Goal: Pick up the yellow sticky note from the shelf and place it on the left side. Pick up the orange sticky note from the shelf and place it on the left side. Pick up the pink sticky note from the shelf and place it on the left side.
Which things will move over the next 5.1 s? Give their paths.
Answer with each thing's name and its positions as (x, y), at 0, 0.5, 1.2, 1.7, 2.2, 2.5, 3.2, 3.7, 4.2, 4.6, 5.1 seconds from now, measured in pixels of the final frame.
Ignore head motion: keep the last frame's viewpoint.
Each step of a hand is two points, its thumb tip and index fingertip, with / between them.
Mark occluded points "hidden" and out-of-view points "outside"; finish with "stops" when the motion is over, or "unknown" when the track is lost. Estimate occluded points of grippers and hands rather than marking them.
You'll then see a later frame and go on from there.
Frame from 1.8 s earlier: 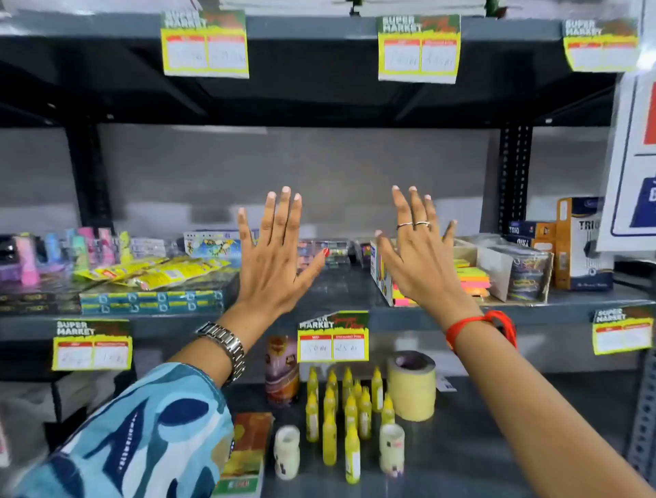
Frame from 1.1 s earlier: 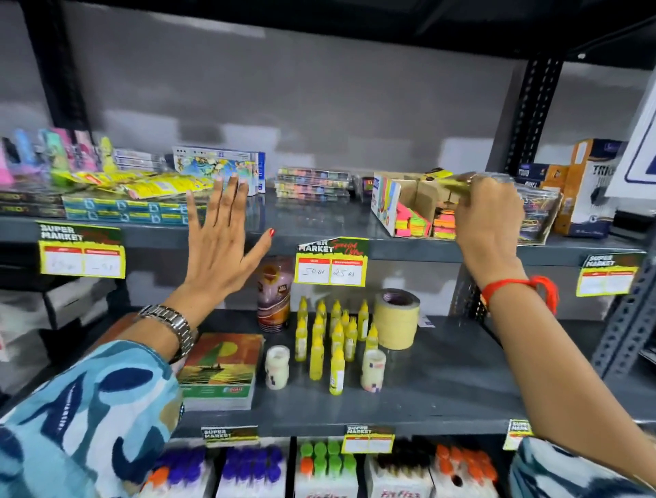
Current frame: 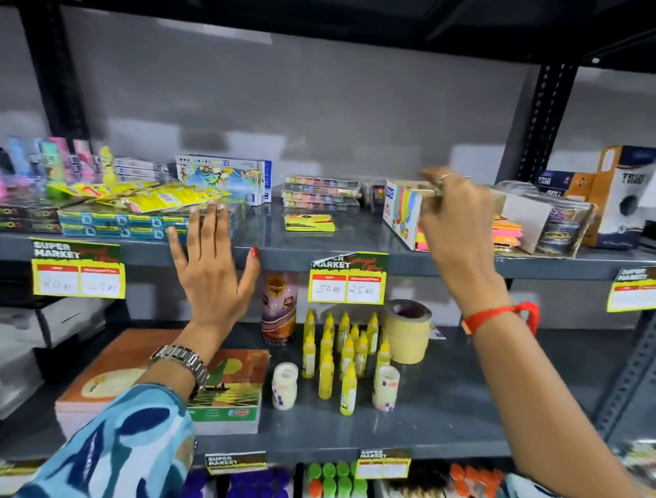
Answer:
orange sticky note pack: (505, 224) (474, 222) (351, 227) (377, 234) stops
pink sticky note pack: hidden hidden (487, 224) (465, 222) (472, 173) (303, 206) (307, 237) stops
orange sticky note pack: hidden hidden hidden hidden hidden (499, 234) (499, 234) (475, 232) (396, 192) (364, 231) (372, 231)
pink sticky note pack: hidden hidden hidden hidden hidden hidden hidden hidden (483, 237) (483, 237) (469, 239)
right hand: (438, 198)/(424, 166) (503, 225)/(499, 219) (376, 228)/(366, 223) (472, 235)/(474, 232) (495, 182)/(494, 167) (330, 224)/(311, 200) (450, 218)/(449, 197) (500, 239)/(491, 233) (392, 212)/(375, 200) (387, 233)/(378, 226) (493, 260)/(486, 252)

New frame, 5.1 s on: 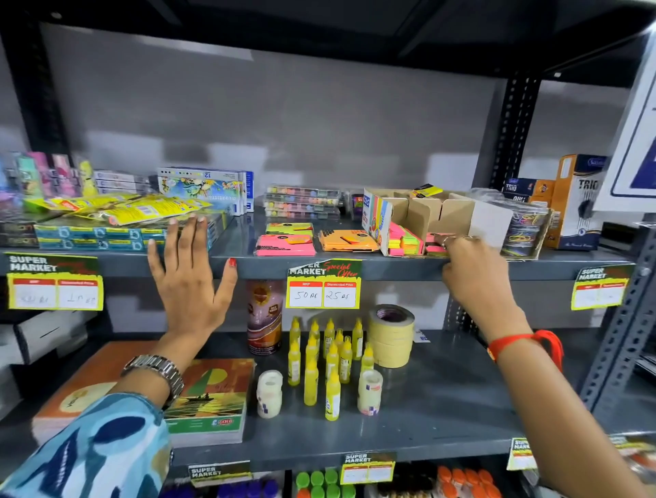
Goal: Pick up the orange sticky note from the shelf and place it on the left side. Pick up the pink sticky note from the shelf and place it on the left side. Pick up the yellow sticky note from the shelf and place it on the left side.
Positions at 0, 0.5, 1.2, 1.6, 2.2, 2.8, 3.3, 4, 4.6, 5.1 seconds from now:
pink sticky note pack: (285, 245) (285, 245) (285, 245) (285, 245) (285, 245) (285, 245) (260, 247) (441, 207) (438, 251) (443, 249)
pink sticky note pack: (439, 244) (345, 202) (281, 240) (281, 240) (281, 240) (281, 240) (261, 238) (435, 196) (436, 243) (442, 243)
yellow sticky note pack: hidden (462, 250) (446, 249) (439, 249) (293, 173) (264, 222) (284, 225) stops
right hand: (462, 264)/(456, 256) (376, 218)/(368, 198) (413, 237)/(414, 187) (464, 268)/(457, 263) (326, 184)/(316, 181) (260, 204)/(296, 214) (247, 244)/(280, 226) (424, 196)/(454, 208) (434, 211)/(443, 222) (354, 198)/(355, 197)

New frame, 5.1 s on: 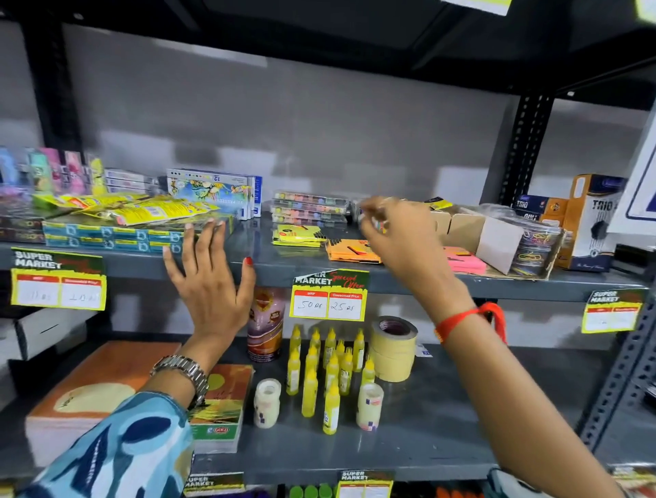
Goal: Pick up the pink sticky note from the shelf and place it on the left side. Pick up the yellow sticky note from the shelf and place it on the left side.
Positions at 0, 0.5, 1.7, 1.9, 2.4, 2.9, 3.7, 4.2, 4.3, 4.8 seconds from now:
yellow sticky note pack: (297, 241) (297, 241) (297, 241) (297, 241) (297, 241) (297, 241) (276, 240) (346, 185) (387, 182) (446, 241)
orange sticky note pack: (354, 256) (349, 256) (332, 250) (397, 190) (460, 259) (450, 252) stops
orange sticky note pack: (353, 249) (350, 250) (331, 246) (395, 183) (459, 254) (450, 247) stops
yellow sticky note pack: (298, 234) (298, 234) (298, 234) (298, 234) (298, 234) (298, 234) (275, 235) (346, 177) (388, 173) (447, 236)
left hand: (243, 253)/(217, 221) (245, 252)/(217, 222) (244, 253)/(216, 222) (243, 253)/(218, 224) (244, 253)/(215, 222) (243, 253)/(216, 223) (246, 253)/(219, 223) (274, 250)/(249, 217) (300, 244)/(277, 209) (392, 201)/(370, 175)
right hand: (365, 209)/(365, 208) (316, 250)/(340, 233) (316, 255)/(346, 235) (365, 191)/(397, 188) (437, 237)/(458, 236) (453, 204)/(455, 211) (259, 235)/(290, 227) (329, 187)/(353, 175) (374, 179)/(396, 169) (449, 204)/(460, 236)

